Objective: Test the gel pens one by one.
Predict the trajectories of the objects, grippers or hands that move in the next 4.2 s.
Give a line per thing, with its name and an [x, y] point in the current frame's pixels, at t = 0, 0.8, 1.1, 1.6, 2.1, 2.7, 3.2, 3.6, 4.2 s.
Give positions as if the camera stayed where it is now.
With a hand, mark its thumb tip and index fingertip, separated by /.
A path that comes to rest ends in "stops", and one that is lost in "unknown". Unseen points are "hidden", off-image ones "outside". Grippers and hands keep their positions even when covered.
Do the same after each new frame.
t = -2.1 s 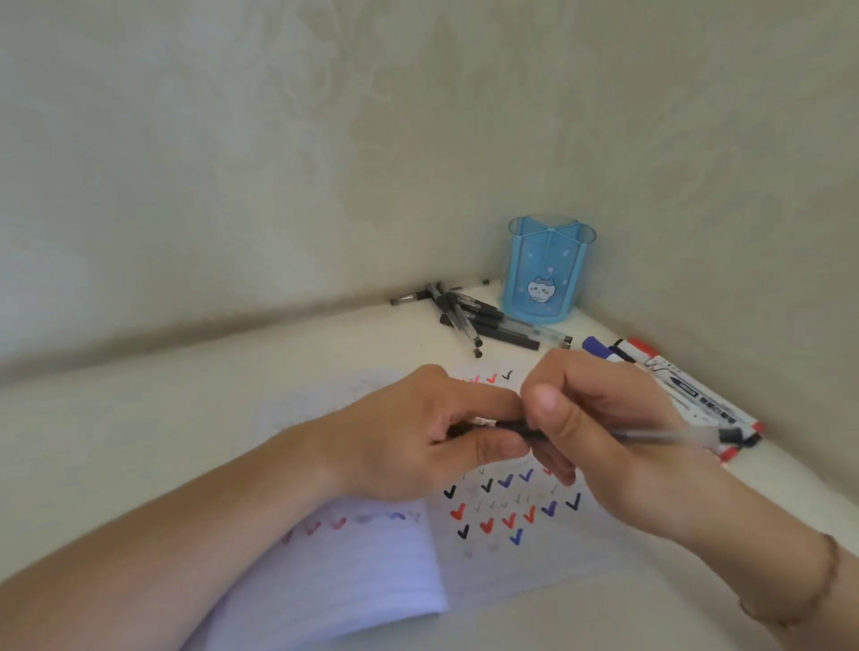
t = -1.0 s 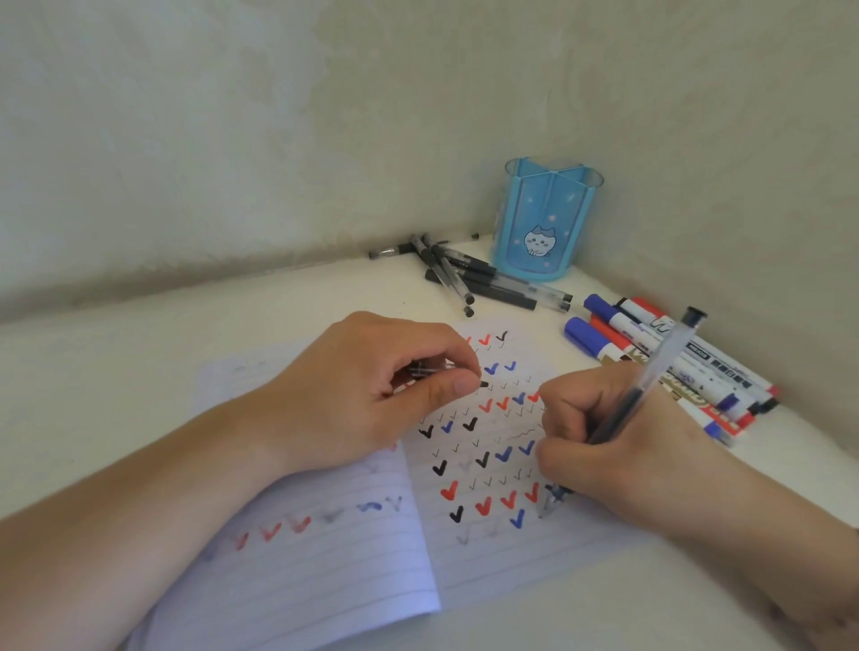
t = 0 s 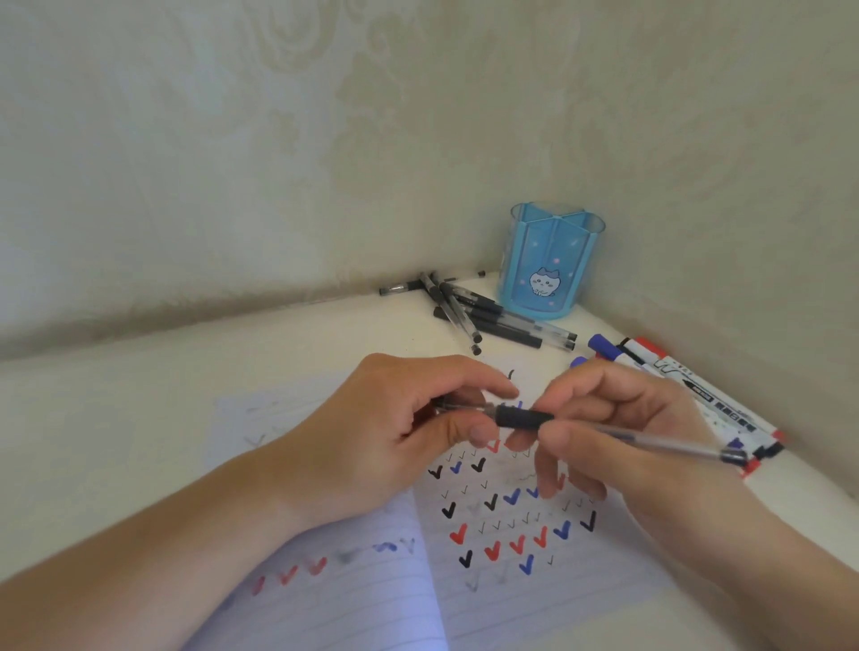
clear gel pen with black grip: [604, 432] [700, 327] [663, 371] [648, 376] stops
clear gel pen with black grip and label: [454, 307] [454, 307] [454, 307] [447, 302] [479, 315] [609, 434] [688, 470] [684, 477] [657, 443]
left hand: [503, 411]/[521, 378] [457, 376]/[459, 335] [436, 364]/[442, 346] [434, 362]/[439, 346] [443, 323]/[438, 309] [502, 443]/[510, 434] [478, 433]/[500, 390] [482, 445]/[488, 410] [487, 428]/[490, 403]
right hand: [551, 454]/[548, 421] [666, 331]/[689, 302] [661, 367]/[675, 359] [450, 314]/[487, 341] [542, 304]/[548, 320] [530, 391]/[521, 399] [562, 484]/[631, 515] [570, 505]/[627, 521] [630, 459]/[583, 426]

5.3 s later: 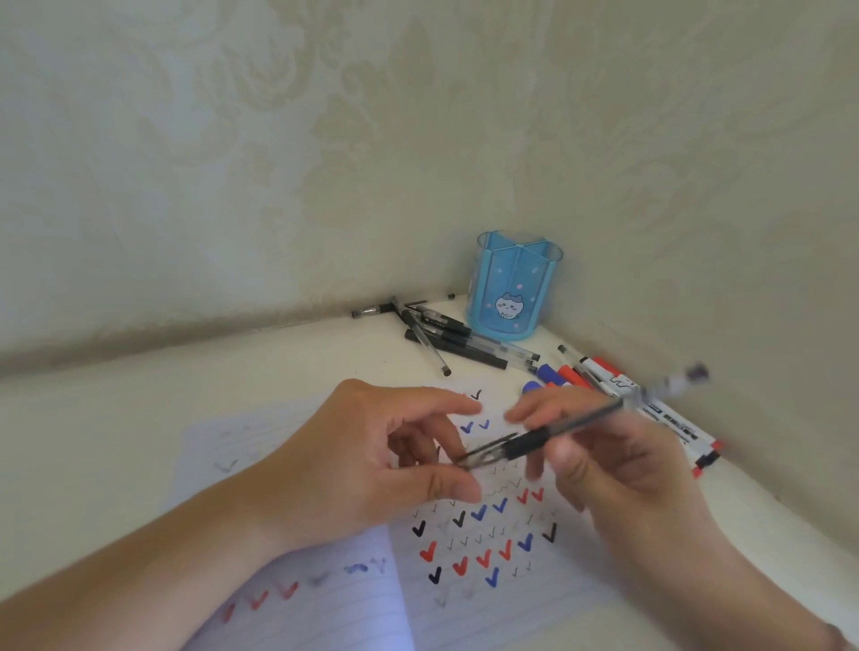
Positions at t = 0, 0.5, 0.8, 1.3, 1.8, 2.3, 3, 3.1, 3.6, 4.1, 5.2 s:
clear gel pen with black grip and label: [584, 417] [635, 386] [628, 390] [615, 396] [615, 396] [615, 396] [615, 396] [615, 396] [615, 396] hidden hidden
clear gel pen with black grip: [423, 340] [423, 340] [423, 340] [416, 324] [499, 436] [559, 453] [623, 462] [627, 465] [630, 469] [640, 453] [630, 403]
left hand: [483, 489]/[489, 412] [410, 402]/[420, 391] [405, 406]/[415, 388] [401, 373]/[394, 325] [453, 422]/[450, 436] [477, 472]/[481, 444] [411, 444]/[485, 438] [409, 444]/[486, 420] [456, 451]/[486, 403] [452, 451]/[440, 431] [486, 518]/[506, 427]
right hand: [549, 422]/[534, 420] [617, 390]/[634, 390] [538, 363]/[561, 376] [436, 323]/[456, 333] [426, 447]/[443, 440] [494, 456]/[523, 472] [522, 477]/[580, 522] [519, 481]/[581, 519] [533, 493]/[596, 529] [580, 488]/[549, 457] [603, 423]/[574, 407]

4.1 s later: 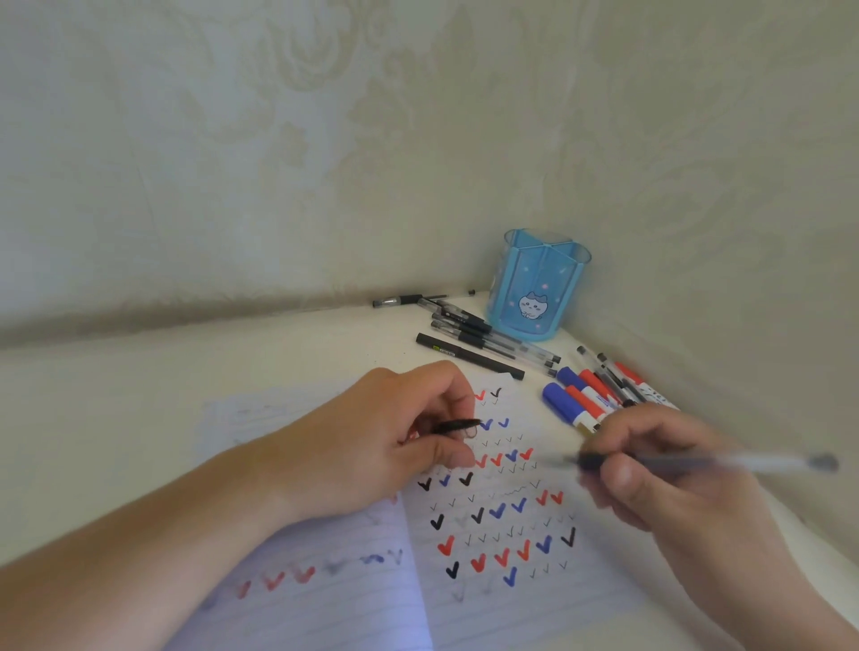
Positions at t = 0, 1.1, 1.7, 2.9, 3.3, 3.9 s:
clear gel pen with black grip: [685, 462] [677, 410] [664, 403] hidden hidden hidden
solid black pen with gold tip: [470, 357] [470, 357] [470, 357] [513, 441] [588, 455] [668, 511]
left hand: [476, 447]/[467, 426] [513, 516]/[536, 426] [441, 388]/[442, 375] [494, 434]/[494, 446] [440, 405]/[486, 417] [473, 455]/[496, 427]
right hand: [622, 492]/[579, 460] [647, 428]/[612, 410] [643, 388]/[653, 384] [488, 442]/[495, 432] [598, 470]/[535, 458] [593, 500]/[657, 536]

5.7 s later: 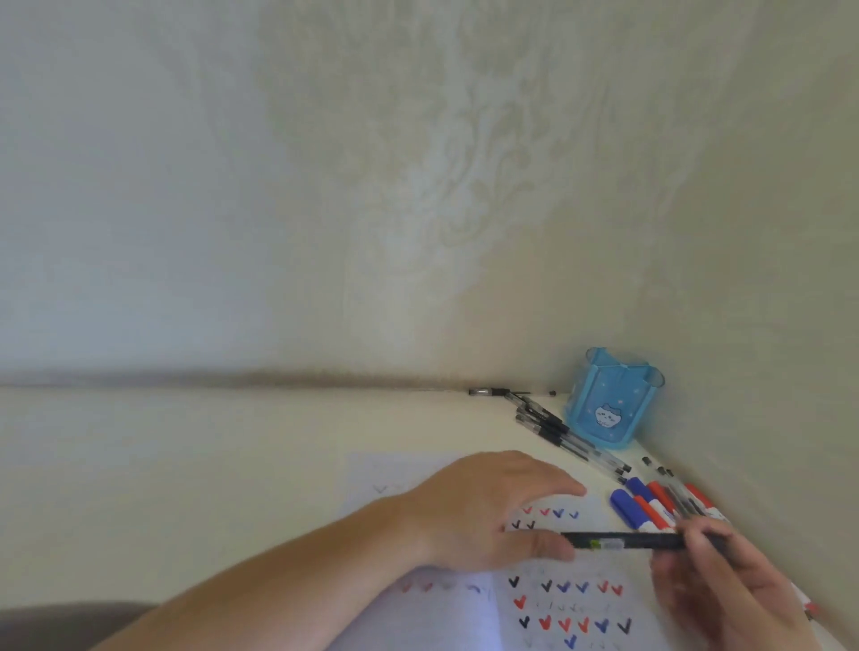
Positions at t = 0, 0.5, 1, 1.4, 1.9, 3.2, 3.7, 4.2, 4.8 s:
solid black pen with gold tip: [638, 541] [404, 461] outside hidden hidden hidden hidden hidden hidden
clear gel pen with black grip: [564, 444] hidden hidden hidden [556, 429] [618, 529] [701, 485] [673, 539] [660, 532]
left hand: [579, 550]/[585, 481] outside outside outside [458, 445]/[468, 418] [566, 559]/[576, 491] [530, 560]/[544, 521] [497, 584]/[541, 522] [495, 584]/[541, 516]
right hand: [671, 523]/[669, 548] [446, 421]/[431, 456] outside [209, 347]/[204, 372] [549, 431]/[550, 422] [582, 517]/[573, 490] [682, 480]/[666, 478] [556, 539]/[605, 563] [577, 552]/[623, 566]

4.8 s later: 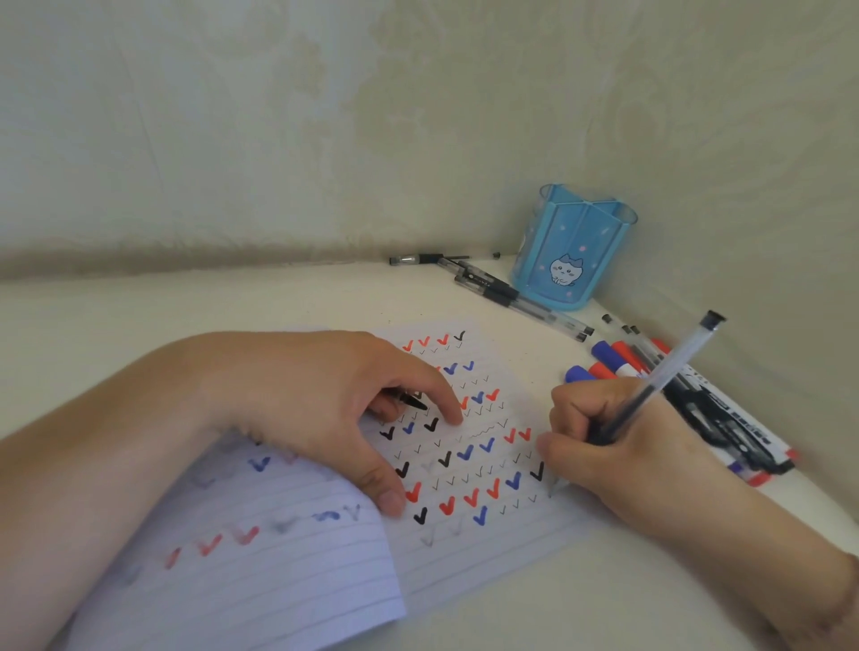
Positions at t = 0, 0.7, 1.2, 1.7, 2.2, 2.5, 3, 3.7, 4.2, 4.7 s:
clear gel pen with black grip: [636, 400] [622, 415] [643, 398] [604, 428] [700, 287] [731, 367] hidden hidden [742, 381] [742, 381]
clear gel pen with black grip: [523, 306] [523, 306] [523, 306] [523, 306] [523, 306] [523, 306] [523, 306] [521, 309] [596, 442] [636, 384]
left hand: [423, 507]/[486, 405] [462, 399]/[478, 389] [470, 375]/[478, 379] [477, 401]/[484, 413] [442, 318]/[424, 345] [456, 296]/[365, 332] [438, 334]/[428, 348] [474, 320]/[453, 331] [527, 439]/[510, 459] [453, 372]/[489, 360]
right hand: [533, 441]/[596, 452] [581, 409]/[576, 394] [610, 385]/[590, 376] [554, 439]/[545, 424] [775, 314]/[720, 251] [687, 350]/[705, 315] [611, 319]/[608, 320] [582, 297]/[569, 297] [505, 416]/[534, 427] [543, 408]/[616, 424]

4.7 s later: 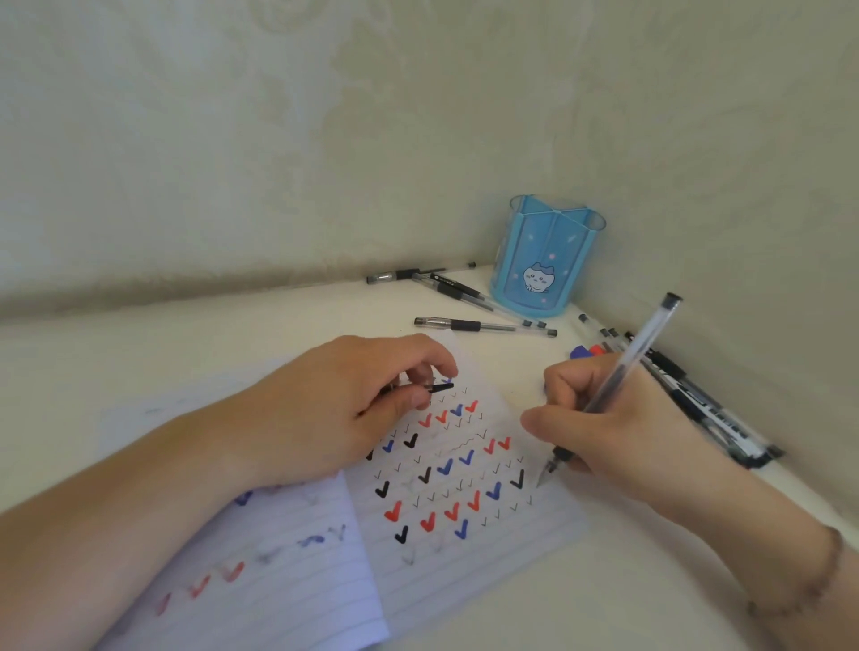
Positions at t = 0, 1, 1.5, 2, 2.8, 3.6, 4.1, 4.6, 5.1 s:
clear gel pen with black grip: [608, 388] [616, 389] [579, 399] [588, 432] [677, 374] hidden hidden hidden hidden
clear gel pen with black grip: [485, 326] [485, 326] [485, 326] [485, 326] [485, 326] [478, 308] [517, 395] [535, 417] [518, 467]
left hand: [427, 388]/[461, 374] [445, 398]/[454, 381] [461, 398]/[469, 378] [462, 386]/[475, 340] [428, 354]/[427, 333] [410, 356]/[414, 305] [465, 375]/[467, 397] [471, 411]/[479, 415] [430, 376]/[456, 346]
right hand: [519, 418]/[587, 430] [544, 393]/[536, 392] [522, 404]/[507, 392] [501, 442]/[501, 397] [659, 369]/[682, 371] [499, 306]/[498, 301] [444, 411]/[466, 387] [471, 412]/[509, 410] [403, 485]/[471, 503]

